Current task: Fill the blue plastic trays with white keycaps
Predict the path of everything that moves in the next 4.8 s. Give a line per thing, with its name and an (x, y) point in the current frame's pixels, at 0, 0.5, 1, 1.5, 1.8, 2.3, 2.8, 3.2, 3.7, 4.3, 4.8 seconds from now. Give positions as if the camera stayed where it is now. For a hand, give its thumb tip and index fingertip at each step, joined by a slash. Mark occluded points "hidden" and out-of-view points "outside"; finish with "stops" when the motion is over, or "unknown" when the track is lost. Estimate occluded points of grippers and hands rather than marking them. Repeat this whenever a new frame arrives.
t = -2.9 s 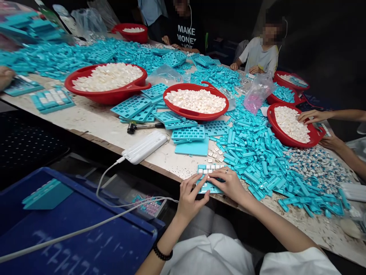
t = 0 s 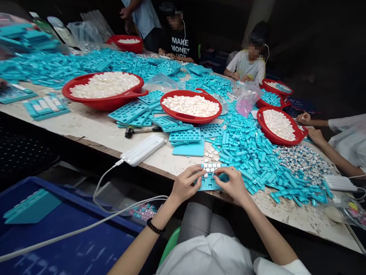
white keycap: hidden hidden hidden hidden (208, 153) (214, 160) (215, 165) hidden hidden hidden hidden
left hand: (200, 177)/(208, 172) (199, 176)/(207, 172) (199, 176)/(206, 172) (199, 176)/(206, 173) (199, 176)/(206, 174) (199, 176)/(206, 173) (199, 176)/(206, 172) (200, 176)/(207, 172) (201, 179)/(208, 172) (207, 190)/(212, 174) (208, 190)/(212, 175)
right hand: (216, 175)/(215, 174) (211, 175)/(210, 175) (211, 175)/(209, 175) (213, 158)/(210, 157) (210, 152)/(207, 151) (216, 160)/(213, 160) (217, 166)/(213, 164) (215, 169)/(212, 168) (211, 175)/(208, 175) (210, 175)/(208, 173) (214, 178)/(207, 176)

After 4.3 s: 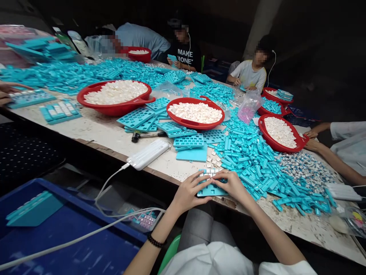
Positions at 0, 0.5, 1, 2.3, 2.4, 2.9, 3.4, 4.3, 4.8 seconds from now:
blue plastic tray with white keycaps: (213, 183) (212, 183) (212, 183) (214, 186) (214, 184) (215, 182) (223, 183) (215, 184) (212, 184)
left hand: (209, 196)/(214, 180) (210, 196)/(214, 180) (210, 195)/(214, 181) (213, 197)/(217, 180) (214, 196)/(218, 181) (212, 196)/(220, 181) (214, 183)/(220, 168) (211, 187)/(217, 174) (211, 186)/(216, 173)
right hand: (212, 180)/(210, 179) (216, 184)/(210, 181) (216, 184)/(210, 182) (215, 184)/(213, 182) (216, 187)/(212, 182) (219, 191)/(212, 183) (276, 160)/(272, 157) (250, 166)/(251, 163) (215, 181)/(213, 179)

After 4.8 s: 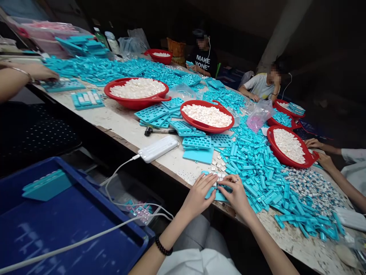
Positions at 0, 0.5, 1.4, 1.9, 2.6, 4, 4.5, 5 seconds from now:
white keycap: hidden hidden hidden (247, 193) (240, 210) (226, 210) (220, 207) (238, 189)
left hand: (214, 190)/(221, 177) (214, 190)/(220, 177) (221, 156)/(222, 159) (226, 181)/(227, 176) (227, 186)/(227, 181) unknown
right hand: (219, 185)/(216, 183) (219, 185)/(218, 184) (220, 185)/(218, 184) (224, 185)/(222, 179) (225, 187)/(223, 185) (227, 191)/(226, 189) (225, 191)/(224, 189) (225, 186)/(225, 184)

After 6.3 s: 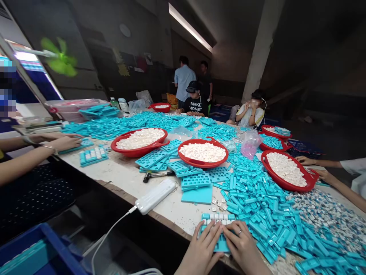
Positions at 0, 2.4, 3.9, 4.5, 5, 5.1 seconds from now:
blue plastic tray with white keycaps: (218, 231) (203, 257) (223, 229) (222, 229) (219, 229) (219, 229)
left hand: (221, 249)/(224, 227) outside (220, 220)/(223, 221) (220, 220)/(223, 220) (215, 209)/(220, 209) (214, 203)/(220, 203)
right hand: (228, 234)/(219, 228) (292, 194)/(293, 195) (228, 227)/(226, 225) stops

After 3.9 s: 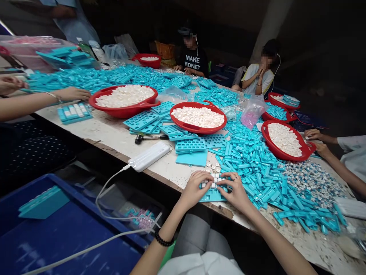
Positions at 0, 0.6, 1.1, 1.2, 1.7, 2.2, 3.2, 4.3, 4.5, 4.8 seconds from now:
left hand: (211, 181)/(214, 182) (211, 181)/(214, 181) (207, 172)/(211, 172) (206, 167)/(213, 167) (210, 164)/(215, 166) (223, 182)/(227, 175) (213, 190)/(220, 186) (216, 195)/(221, 187) (216, 204)/(222, 186) (215, 204)/(221, 186)

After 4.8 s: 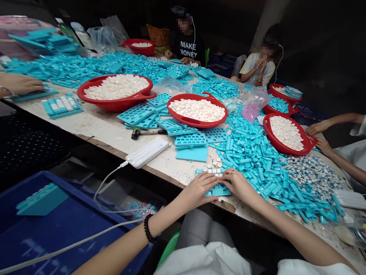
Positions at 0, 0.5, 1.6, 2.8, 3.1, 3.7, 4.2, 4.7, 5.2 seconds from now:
blue plastic tray with white keycaps: (214, 183) (214, 183) (217, 183) (205, 188) (207, 196) (213, 187) (214, 183) stops
left hand: (217, 198)/(223, 181) (218, 198)/(223, 182) (218, 196)/(223, 168) (208, 175)/(204, 169) (212, 183)/(209, 167) (222, 178)/(228, 170) (202, 166)/(208, 170) (201, 164)/(205, 173) (201, 164)/(192, 175)
right hand: (219, 180)/(216, 182) (221, 180)/(217, 182) (230, 180)/(227, 175) (294, 174)/(289, 170) (293, 175)/(290, 172) (248, 180)/(248, 177) (206, 188)/(203, 187) (207, 186)/(204, 184) (222, 179)/(218, 175)

